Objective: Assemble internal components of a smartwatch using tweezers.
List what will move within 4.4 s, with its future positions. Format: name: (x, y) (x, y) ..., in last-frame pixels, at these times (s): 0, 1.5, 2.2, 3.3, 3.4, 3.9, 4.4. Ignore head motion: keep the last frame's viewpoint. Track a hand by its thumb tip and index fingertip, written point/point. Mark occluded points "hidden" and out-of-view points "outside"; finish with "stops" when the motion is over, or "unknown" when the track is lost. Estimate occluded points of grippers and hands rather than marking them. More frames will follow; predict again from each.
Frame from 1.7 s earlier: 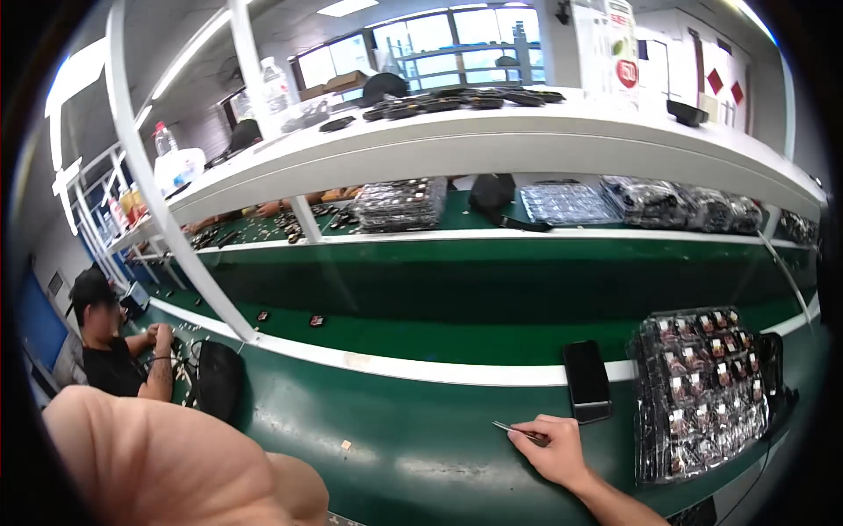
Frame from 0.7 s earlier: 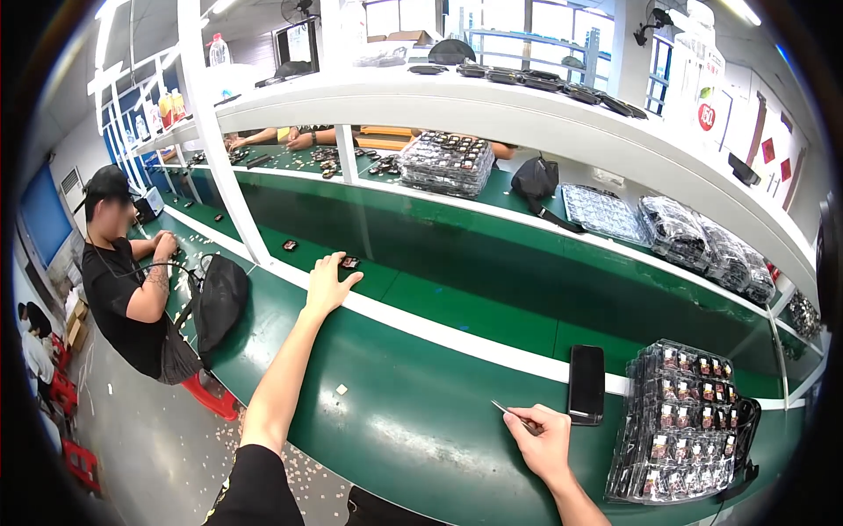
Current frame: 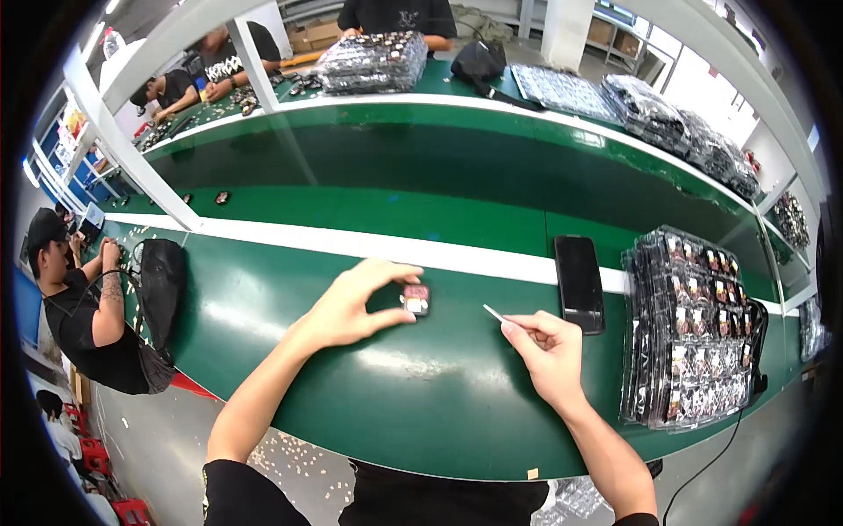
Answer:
metal tweezers: (514, 325) (489, 359) (476, 353) (483, 367) (482, 366) (478, 367) (502, 345)
open black smartwatch with red circuit board: (416, 300) (447, 342) (446, 342) (441, 354) (441, 354) (440, 354) (460, 352)
left hand: (402, 311)/(411, 265) (431, 378)/(442, 334) (431, 380)/(439, 334) (425, 385)/(436, 347) (424, 384)/(435, 347) (421, 384)/(434, 345) (423, 378)/(442, 339)
right hand: (505, 329)/(503, 319) (483, 359)/(481, 351) (482, 360)/(478, 345) (481, 369)/(479, 360) (481, 368)/(479, 359) (479, 367)/(472, 355) (494, 343)/(491, 334)

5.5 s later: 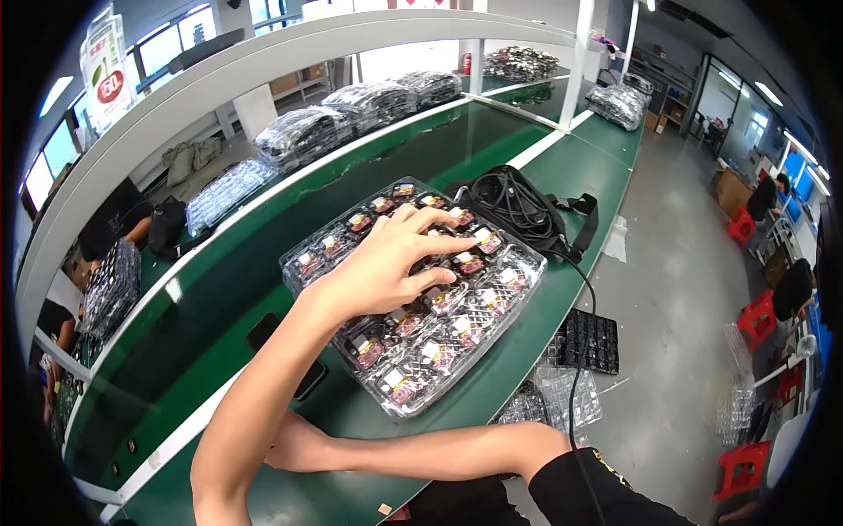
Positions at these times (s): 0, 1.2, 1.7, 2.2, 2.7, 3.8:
metal tweezers: hidden (273, 416) (271, 424) (283, 451) (281, 450) (282, 457)
open black smartwatch with red circuit board: (132, 444) (214, 462) (221, 455) (245, 467) stops
left hand: (448, 282)/(471, 246) (253, 465)/(230, 422) (254, 468)/(230, 437) (275, 485)/(255, 455) (275, 487)/(252, 454) (272, 492)/(254, 461)
right hand: (251, 440)/(251, 432) (274, 423)/(270, 417) (273, 429)/(267, 422) (283, 452)/(275, 450) stops

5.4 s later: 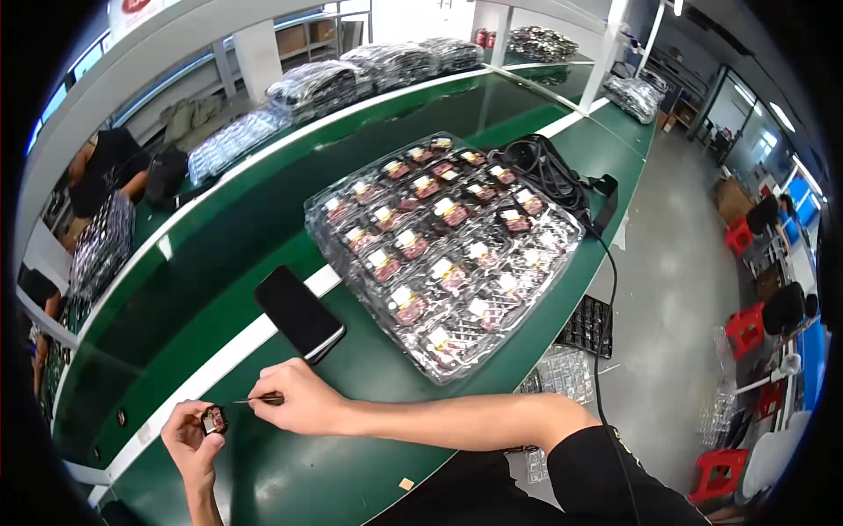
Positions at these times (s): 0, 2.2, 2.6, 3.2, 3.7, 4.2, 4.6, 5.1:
metal tweezers: (261, 398) (276, 397) (280, 388) (279, 384) (285, 410) (286, 422) (286, 420) (280, 424)
open black smartwatch with red circuit board: (213, 421) (565, 225) stops
open black smartwatch with red circuit board: (121, 417) (121, 417) (140, 388) (238, 425) (252, 429) (265, 438) stops
right hand: (257, 403)/(257, 401) (269, 400)/(266, 393) (274, 394)/(272, 387) (280, 391)/(273, 383) (283, 413)/(276, 406) (286, 423)/(278, 420) (288, 420)/(274, 414) (286, 423)/(268, 419)

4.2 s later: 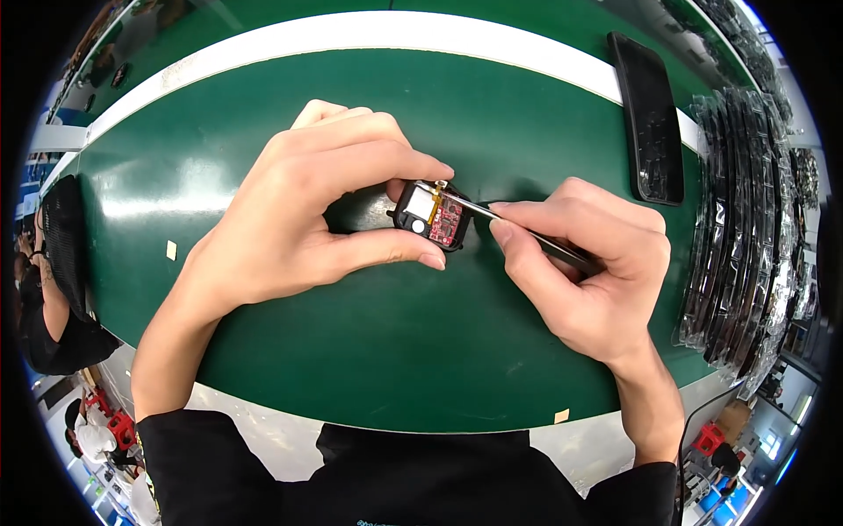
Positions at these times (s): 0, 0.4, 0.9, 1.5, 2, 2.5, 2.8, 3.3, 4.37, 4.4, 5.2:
metal tweezers: (519, 230) (525, 228) (507, 224) (516, 235) (514, 240) (527, 231) (511, 177) hidden (525, 177) (524, 174) (543, 173)
open black smartwatch with red circuit board: (432, 216) (432, 210) (423, 215) (421, 224) (421, 228) (409, 217) (351, 188) (779, 345) hidden hidden hidden
open black smartwatch with red circuit board: (121, 75) (121, 75) (121, 75) (121, 75) (121, 75) (121, 75) (121, 75) (121, 75) (182, 40) (184, 41) (407, 151)
left hand: (416, 266)/(441, 171) (421, 269)/(429, 172) (405, 267)/(419, 176) (401, 285)/(424, 187) (407, 282)/(428, 193) (396, 274)/(415, 180) (361, 229)/(363, 152) (756, 363)/(792, 332) (206, 30)/(181, 19) (203, 32)/(178, 25) (398, 208)/(420, 98)
right hand: (512, 229)/(508, 216) (518, 227)/(518, 204) (509, 227)/(500, 201) (507, 237)/(496, 215) (507, 238)/(495, 217) (510, 225)/(504, 208) (505, 179)/(497, 165) (456, 156)/(458, 141) (508, 180)/(503, 163) (509, 180)/(505, 163) (538, 180)/(531, 164)

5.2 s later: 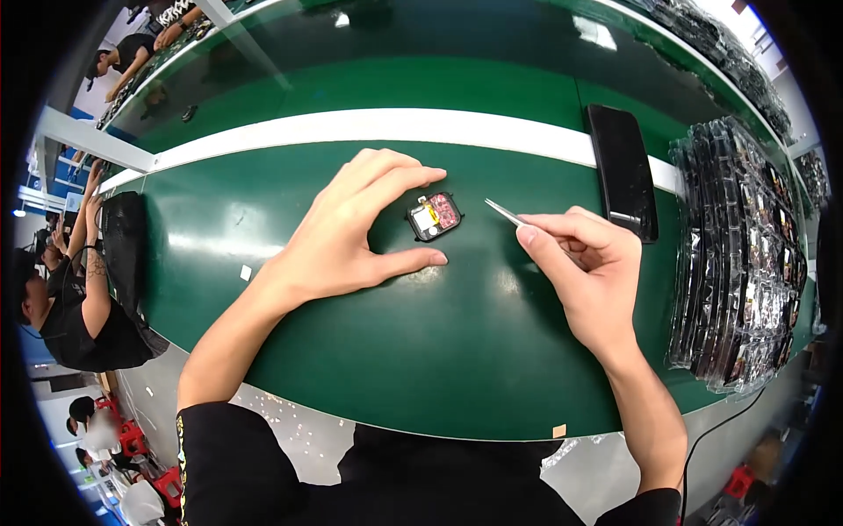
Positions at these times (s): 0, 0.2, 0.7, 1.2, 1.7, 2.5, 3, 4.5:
metal tweezers: (529, 229) (529, 228) (518, 272) (515, 269) (504, 264) (510, 274) (512, 277) (495, 229)
open black smartwatch with red circuit board: (433, 216) (436, 212) (450, 261) (449, 259) (453, 257) (442, 268) (441, 269) (774, 317)
left hand: (427, 257)/(442, 178) (424, 245)/(433, 187) (436, 295)/(452, 233) (435, 294)/(451, 232) (433, 286)/(447, 231) (422, 303)/(448, 243) (422, 302)/(444, 249) (753, 336)/(788, 305)
right hand: (526, 234)/(521, 223) (527, 235)/(522, 224) (512, 273)/(510, 263) (510, 268)/(508, 256) (503, 270)/(501, 249) (504, 272)/(500, 263) (506, 275)/(496, 261) (481, 229)/(481, 208)

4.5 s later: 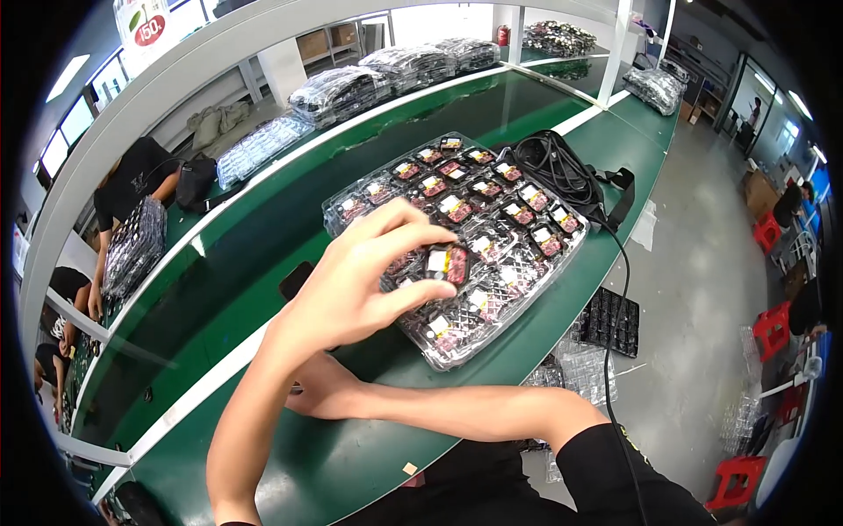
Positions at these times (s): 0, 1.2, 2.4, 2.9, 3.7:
metal tweezers: (295, 388) (300, 379) (301, 388) (302, 406) (296, 405)
open black smartwatch with red circuit board: (148, 393) (145, 381) (261, 421) (271, 422) (273, 420)
left hand: (443, 297)/(451, 239) (156, 380)/(150, 375) (294, 437)/(275, 404) (293, 444)/(274, 408) (295, 446)/(269, 413)
right hand: (285, 395)/(281, 383) (295, 384)/(293, 378) (298, 393)/(292, 387) (304, 405)/(297, 404) (304, 406)/(288, 401)

